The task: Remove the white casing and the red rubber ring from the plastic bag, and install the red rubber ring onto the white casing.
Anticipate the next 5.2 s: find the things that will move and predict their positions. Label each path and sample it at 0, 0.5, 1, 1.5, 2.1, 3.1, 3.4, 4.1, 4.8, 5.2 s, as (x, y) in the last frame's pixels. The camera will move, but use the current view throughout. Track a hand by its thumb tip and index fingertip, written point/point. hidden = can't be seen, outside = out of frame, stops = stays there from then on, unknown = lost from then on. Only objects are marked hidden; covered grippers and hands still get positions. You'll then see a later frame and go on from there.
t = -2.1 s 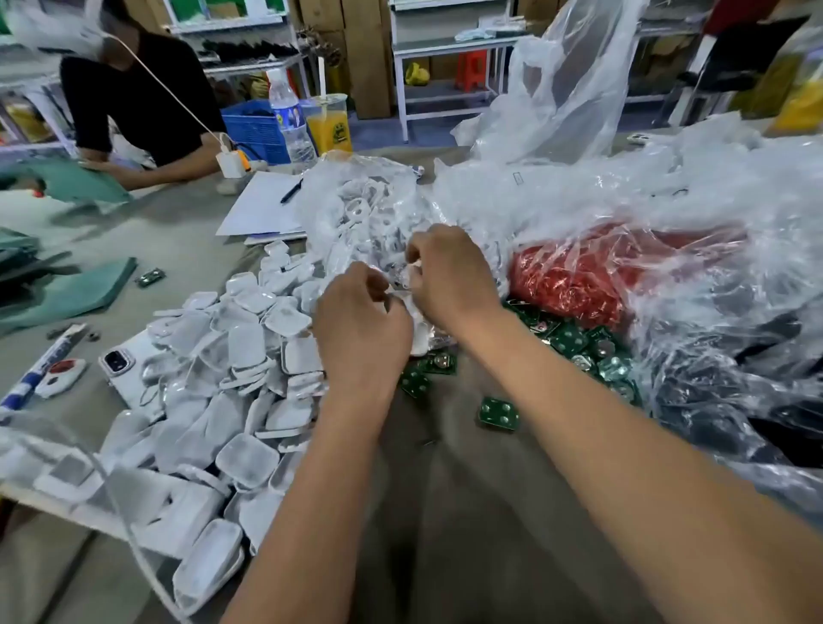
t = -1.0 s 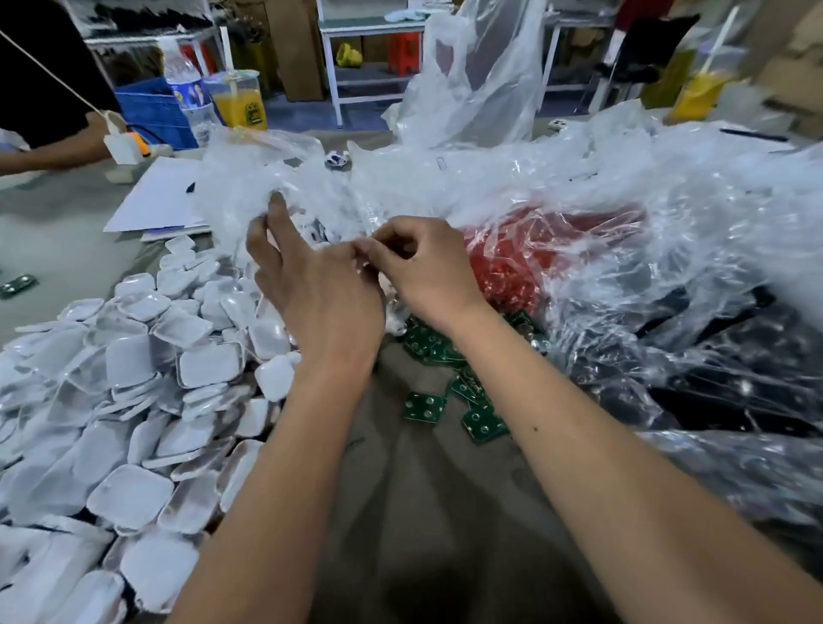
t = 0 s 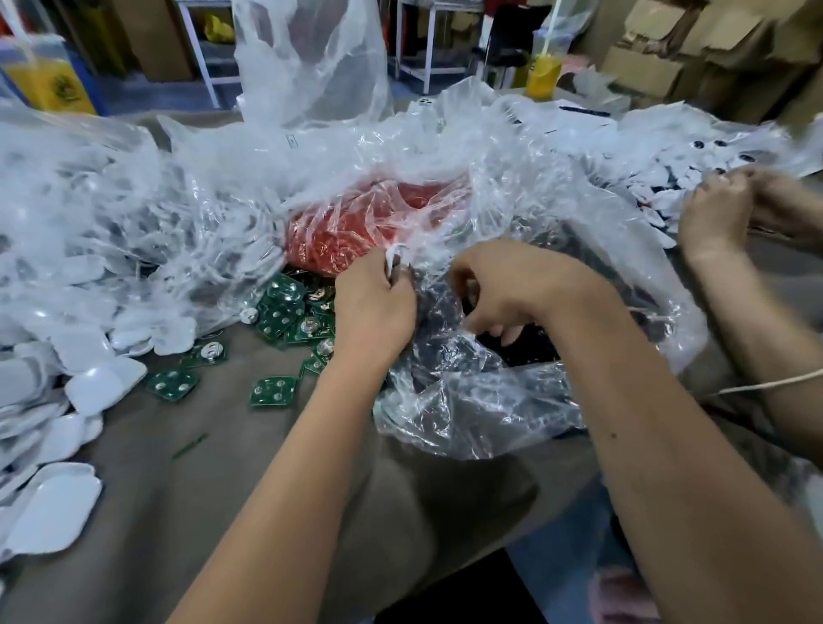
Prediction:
white plastic casing with holes: (391, 262) (391, 258) (380, 250) (331, 247) (253, 262) (183, 303) (184, 299) (165, 295) (177, 296) (177, 292)
red rubber ring: hidden hidden hidden hidden (301, 196) (227, 284) (226, 279) (213, 280) (219, 272) (223, 269)
left hand: (397, 268)/(405, 282) (401, 265)/(396, 249) (389, 258)/(392, 246) (335, 258)/(345, 245) (261, 276)/(271, 258) (223, 299)/(216, 297) (224, 293)/(220, 292) (204, 284)/(212, 276) (215, 280)/(214, 278) (222, 282)/(216, 279)
right hand: (472, 321)/(470, 306) (474, 281)/(477, 302) (435, 173)/(406, 188) (363, 218)/(388, 209) (304, 181)/(305, 197) (245, 281)/(226, 271) (241, 274)/(224, 264) (216, 266)/(217, 282) (225, 248)/(226, 269) (225, 243)/(227, 274)

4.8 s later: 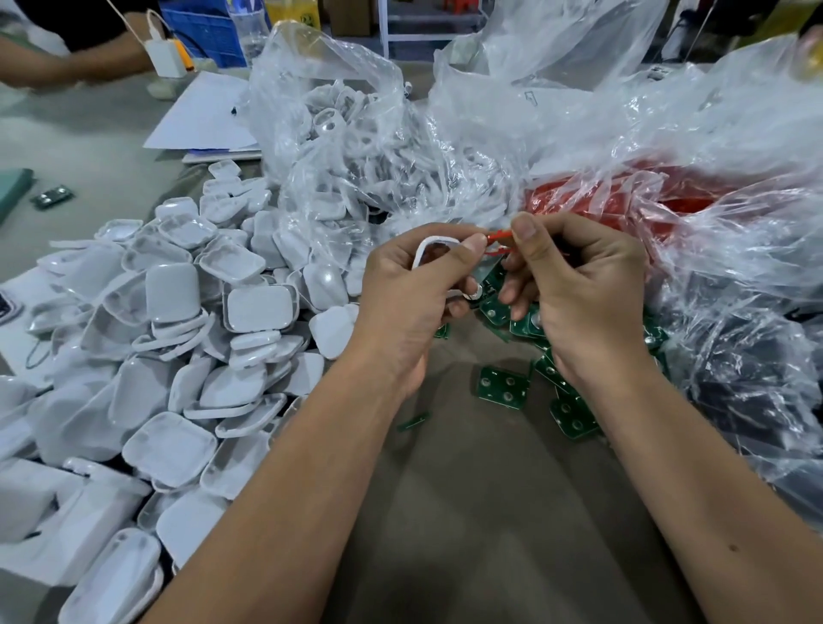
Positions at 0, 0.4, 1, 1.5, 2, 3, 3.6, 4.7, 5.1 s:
white plastic casing with holes: (438, 259) (443, 254) (421, 244) (438, 253) (462, 269) (482, 260) (469, 277) (478, 276) (480, 277)
red rubber ring: (495, 242) (503, 239) (482, 236) (501, 239) (493, 247) (486, 248) (470, 261) (481, 261) (481, 263)
left hand: (481, 249)/(485, 247) (488, 253)/(492, 249) (465, 244)/(464, 243) (422, 222)/(435, 242) (435, 251)/(463, 263) (485, 264)/(506, 252) (469, 263)/(485, 251) (468, 285)/(478, 243) (467, 287)/(479, 247)
right hand: (516, 216)/(510, 240) (522, 210)/(509, 246) (495, 246)/(487, 246) (515, 244)/(511, 244) (509, 242)/(501, 251) (498, 244)/(495, 258) (485, 269)/(477, 244) (485, 272)/(489, 247) (485, 275)/(492, 251)

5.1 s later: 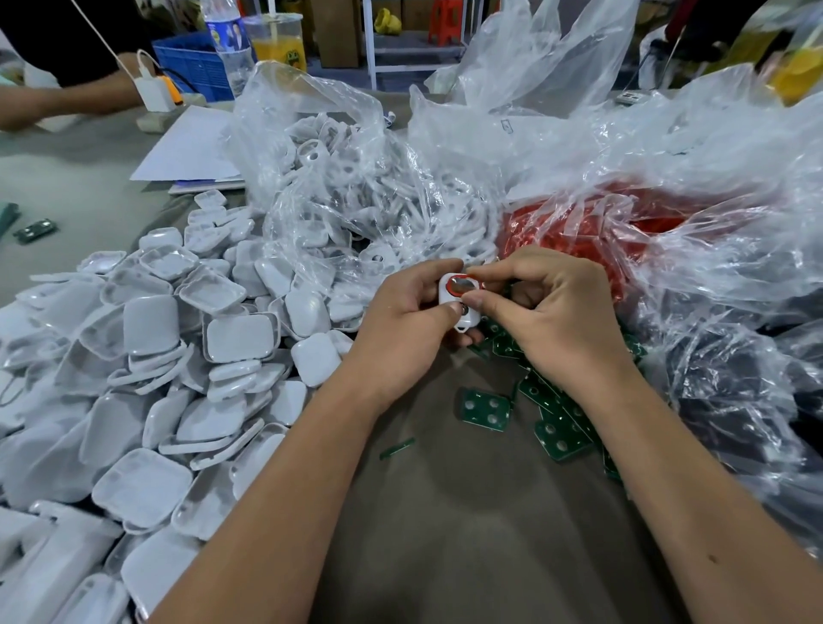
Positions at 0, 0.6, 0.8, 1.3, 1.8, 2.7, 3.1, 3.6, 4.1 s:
white plastic casing with holes: (460, 300) (455, 302) (452, 300) (461, 298) (466, 304) (430, 287) (437, 283) (423, 281) (458, 280)
red rubber ring: (462, 286) (456, 289) (452, 286) (463, 287) (468, 293) (429, 274) (436, 274) (420, 268) (467, 271)
black oval lens: hidden hidden hidden hidden hidden hidden hidden (470, 270) (490, 290)
left hand: (448, 309)/(459, 270) (449, 287)/(469, 281) (450, 287)/(467, 274) (463, 302)/(482, 271) (466, 310)/(484, 279) (438, 277)/(446, 264) (466, 287)/(456, 266) (451, 278)/(443, 262) (466, 291)/(454, 256)
right hand: (465, 298)/(471, 274) (462, 299)/(466, 276) (468, 290)/(463, 269) (483, 296)/(481, 282) (485, 299)/(471, 287) (471, 298)/(491, 257) (481, 272)/(486, 261) (492, 271)/(478, 253) (495, 282)/(485, 264)

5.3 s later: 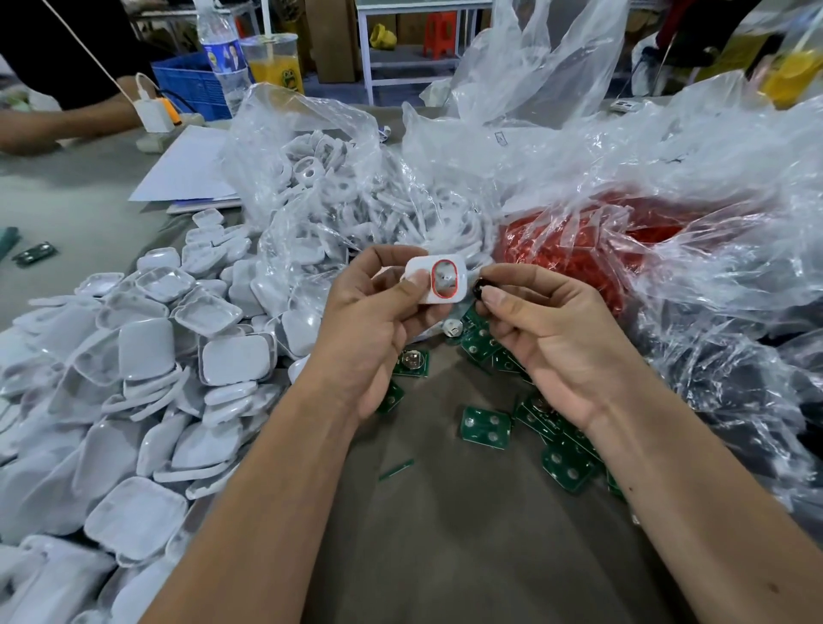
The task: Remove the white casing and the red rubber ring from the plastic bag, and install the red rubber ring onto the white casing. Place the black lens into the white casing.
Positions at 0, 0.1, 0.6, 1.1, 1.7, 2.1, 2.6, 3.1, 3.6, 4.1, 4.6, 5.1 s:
white plastic casing with holes: (436, 279) (439, 284) (450, 291) (460, 299) (461, 297) (467, 281) (464, 280) (462, 279) (468, 282) (468, 278) (482, 285) (484, 303)
red rubber ring: (445, 278) (444, 285) (454, 299) (466, 304) (467, 303) hidden hidden hidden hidden hidden hidden hidden
black oval lens: (485, 289) (485, 293) (459, 297) (467, 304) (467, 303) hidden hidden hidden hidden hidden (487, 293) (485, 313)
left hand: (424, 278)/(426, 264) (426, 277)/(434, 260) (439, 278)/(437, 273) (452, 283)/(437, 284) (454, 283)/(437, 285) (473, 278)/(462, 283) (465, 276)/(467, 282) (462, 281)/(471, 276) (467, 282)/(478, 271) (470, 283)/(479, 269) (477, 286)/(491, 270) (481, 307)/(497, 290)
right hand: (487, 301)/(482, 277) (486, 303)/(480, 281) (487, 298)/(468, 285) (464, 309)/(470, 287) (476, 306)/(470, 287) (465, 293)/(477, 279) (460, 296)/(475, 261) (475, 280)/(475, 266) (474, 279)/(481, 266) (473, 284)/(483, 269) (521, 209)/(517, 207) (531, 214)/(510, 203)

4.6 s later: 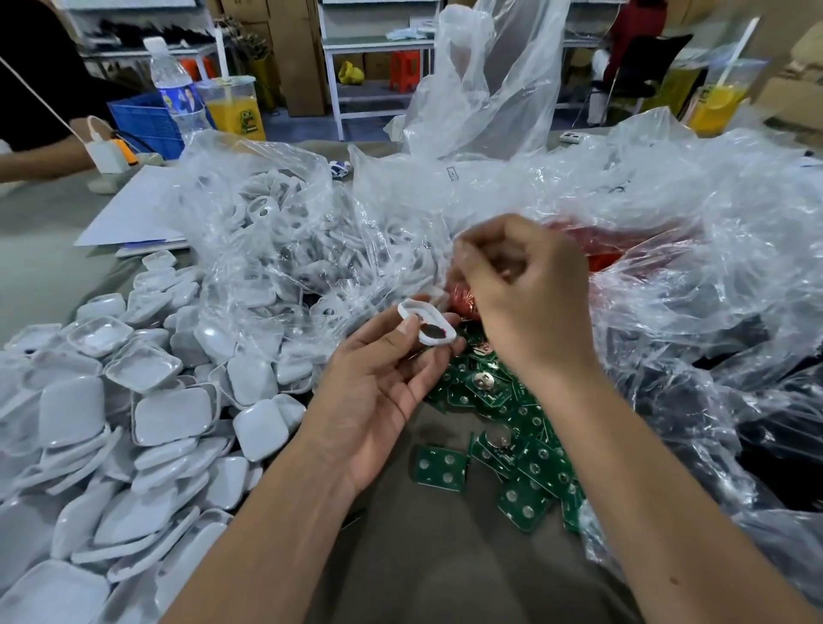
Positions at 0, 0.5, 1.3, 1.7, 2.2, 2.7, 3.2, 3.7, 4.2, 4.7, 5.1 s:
white plastic casing with holes: (427, 323) (433, 339) (559, 299) (555, 288) (557, 290) (558, 293) (493, 310) (427, 336) (444, 337) (457, 342) (457, 339)
black oval lens: (432, 331) (434, 349) (559, 309) (553, 297) (559, 300) (559, 305) (495, 321) (427, 346) (441, 348) (451, 352) (449, 349)
left hand: (421, 324)/(436, 307) (429, 343)/(446, 324) (565, 310)/(583, 279) (561, 299)/(580, 269) (564, 300)/(581, 273) (562, 309)/(573, 279) (500, 321)/(515, 293) (431, 352)/(436, 311) (446, 354)/(457, 306) (453, 360)/(465, 324) (453, 358)/(469, 311)
right hand: (461, 246)/(456, 245) (479, 246)/(459, 236) (666, 182)/(662, 190) (602, 195)/(593, 196) (623, 173)/(630, 162) (641, 133)/(660, 137) (515, 244)/(509, 283) (486, 316)/(484, 312) (485, 309)/(484, 309) (482, 313)/(473, 306) (492, 308)/(472, 303)

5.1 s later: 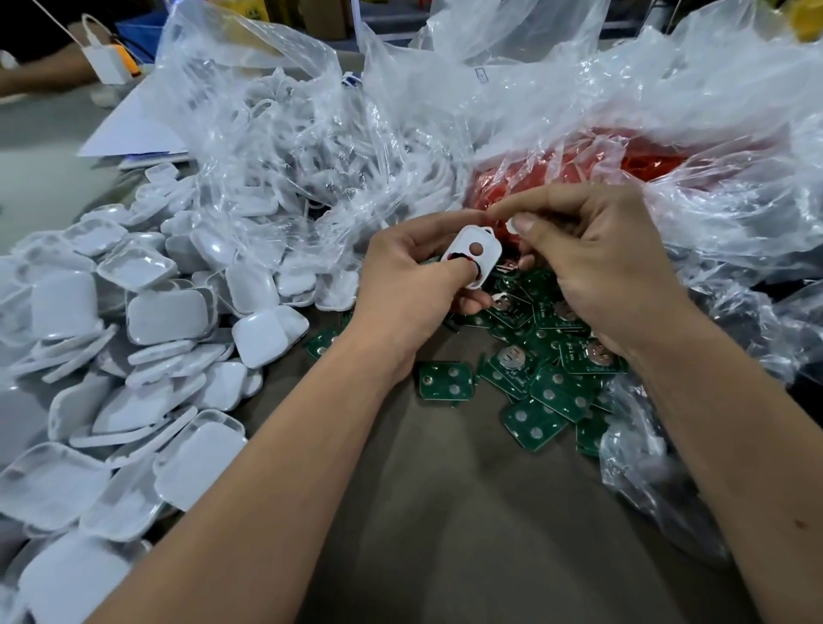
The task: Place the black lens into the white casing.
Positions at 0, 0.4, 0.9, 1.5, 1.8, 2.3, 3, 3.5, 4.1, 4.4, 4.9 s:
white plastic casing with holes: (472, 255) (474, 260) (472, 264) (470, 265) (474, 263) (471, 265) (480, 267) (480, 271) (482, 255) (480, 251) (485, 248)
small white round button: (513, 225) (487, 247) (481, 261) (476, 258) (484, 257) hidden hidden hidden hidden hidden hidden
left hand: (466, 276)/(488, 222) (478, 276)/(487, 222) (481, 278)/(493, 229) (475, 282)/(497, 235) (478, 280)/(486, 226) (476, 279)/(492, 234) (469, 284)/(500, 236) (473, 287)/(500, 241) (473, 275)/(497, 226) (471, 270)/(492, 222) (479, 265)/(499, 221)
right hand: (515, 219)/(492, 210) (489, 252)/(485, 239) (492, 254)/(476, 248) (488, 258)/(475, 249) (493, 253)/(479, 245) (489, 253)/(473, 245) (487, 259)/(496, 229) (486, 262)/(488, 231) (495, 242)/(497, 216) stops

